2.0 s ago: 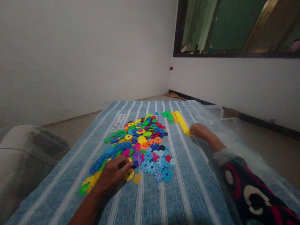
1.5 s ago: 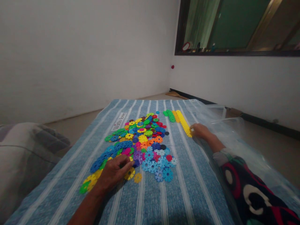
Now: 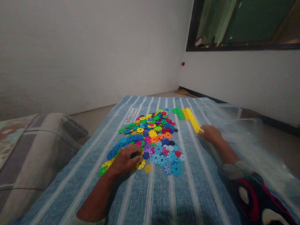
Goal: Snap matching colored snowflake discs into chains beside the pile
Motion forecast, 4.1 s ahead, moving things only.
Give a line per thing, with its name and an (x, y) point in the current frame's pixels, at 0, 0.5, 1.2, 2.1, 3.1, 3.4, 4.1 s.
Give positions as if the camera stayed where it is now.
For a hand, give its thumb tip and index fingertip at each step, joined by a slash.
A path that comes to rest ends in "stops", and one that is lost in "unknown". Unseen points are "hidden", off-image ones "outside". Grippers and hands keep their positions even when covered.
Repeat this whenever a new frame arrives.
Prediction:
yellow snowflake disc: (141, 164) (141, 164) (144, 160) (153, 146) (152, 148) (149, 151) (150, 152)
yellow snowflake disc: hidden hidden hidden (141, 154) (140, 156) (142, 151) (147, 154)
left hand: (142, 157)/(142, 158) (142, 169)/(143, 162) (146, 154)/(139, 159) (139, 155)/(141, 149) (140, 156)/(138, 154) (141, 150)/(139, 151) (148, 152)/(146, 152)
right hand: (198, 133)/(200, 131) (167, 146)/(167, 144) (149, 160)/(145, 159) (157, 148)/(158, 149) (155, 150)/(157, 151) (153, 152)/(154, 153) (152, 153)/(150, 154)

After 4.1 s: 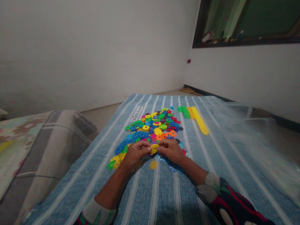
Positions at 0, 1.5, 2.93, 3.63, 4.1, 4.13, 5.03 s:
yellow snowflake disc: (155, 148) (206, 129) (207, 136) hidden hidden hidden hidden
yellow snowflake disc: (153, 150) (205, 131) hidden hidden hidden hidden hidden
right hand: (157, 150)/(155, 150) (208, 131)/(203, 128) (183, 140)/(181, 136) (136, 169)/(137, 159) (134, 173)/(137, 163) (135, 173)/(137, 163) (130, 166)/(136, 163)

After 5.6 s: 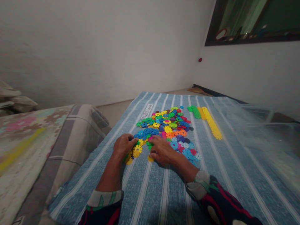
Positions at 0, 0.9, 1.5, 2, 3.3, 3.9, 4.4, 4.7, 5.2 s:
amber snowflake disc: (151, 158) (151, 158) (204, 117) (203, 116) hidden hidden hidden hidden hidden
yellow snowflake disc: (137, 151) (137, 151) (137, 151) (137, 151) (137, 151) (137, 151) (137, 151) (139, 151) (145, 151)
right hand: (149, 156)/(151, 157) (148, 160)/(151, 158) (201, 118)/(202, 118) (203, 118)/(203, 117) (184, 128)/(183, 127) (141, 162)/(139, 153) (140, 165)/(140, 152) (139, 165)/(137, 152) (142, 161)/(147, 154)

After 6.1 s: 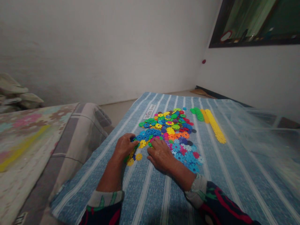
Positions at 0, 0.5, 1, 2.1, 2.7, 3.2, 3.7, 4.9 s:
left hand: (138, 141)/(138, 138) (138, 143)/(137, 139) (137, 142)/(137, 138) (137, 141)/(136, 138) (136, 139)/(133, 135) (136, 137)/(134, 134) (136, 134)/(134, 133) (133, 133)/(131, 134)
right hand: (147, 158)/(149, 152) (138, 159)/(141, 145) (138, 161)/(140, 148) (137, 162)/(139, 154) (131, 165)/(132, 152) (133, 167)/(134, 154) (127, 169)/(133, 152) (128, 160)/(127, 159)

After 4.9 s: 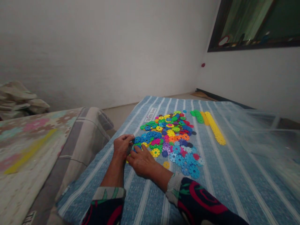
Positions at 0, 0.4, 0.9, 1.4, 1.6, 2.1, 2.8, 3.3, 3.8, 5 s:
left hand: (135, 135)/(133, 137) (138, 137)/(136, 137) (139, 142)/(138, 143) (140, 145)/(138, 147) (141, 147)/(139, 148) (142, 147)/(143, 142) (142, 145)/(143, 141) (142, 144)/(143, 142) (142, 140)/(143, 144) (139, 140)/(140, 140)
right hand: (130, 162)/(129, 160) (139, 146)/(138, 145) (153, 139)/(153, 141) (151, 142)/(152, 140) (151, 139)/(153, 138) (150, 144)/(151, 144) (150, 147)/(151, 146) (152, 145)/(153, 145) (152, 143)/(154, 145) (149, 145)/(152, 147)

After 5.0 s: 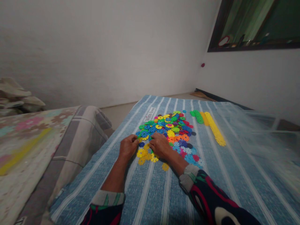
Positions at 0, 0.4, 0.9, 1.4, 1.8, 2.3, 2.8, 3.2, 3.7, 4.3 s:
amber snowflake disc: (147, 147) (147, 147) (149, 141) (150, 141) (153, 140) (204, 121) (207, 122) stops
left hand: (138, 141)/(138, 140) (137, 141)/(138, 138) (143, 140)/(141, 139) (148, 141)/(146, 140) (152, 143)/(148, 140) (148, 141)/(146, 143) (144, 140)/(143, 142) (144, 140)/(143, 143) (144, 142)/(143, 144) (148, 148)/(145, 150)
right hand: (148, 145)/(151, 147) (147, 147)/(150, 149) (150, 141)/(150, 145) (151, 141)/(150, 144) (153, 140)/(152, 142) (202, 121)/(202, 121) (208, 122)/(206, 122) (208, 123)/(207, 122) (204, 121)/(203, 122) (177, 146)/(178, 150)

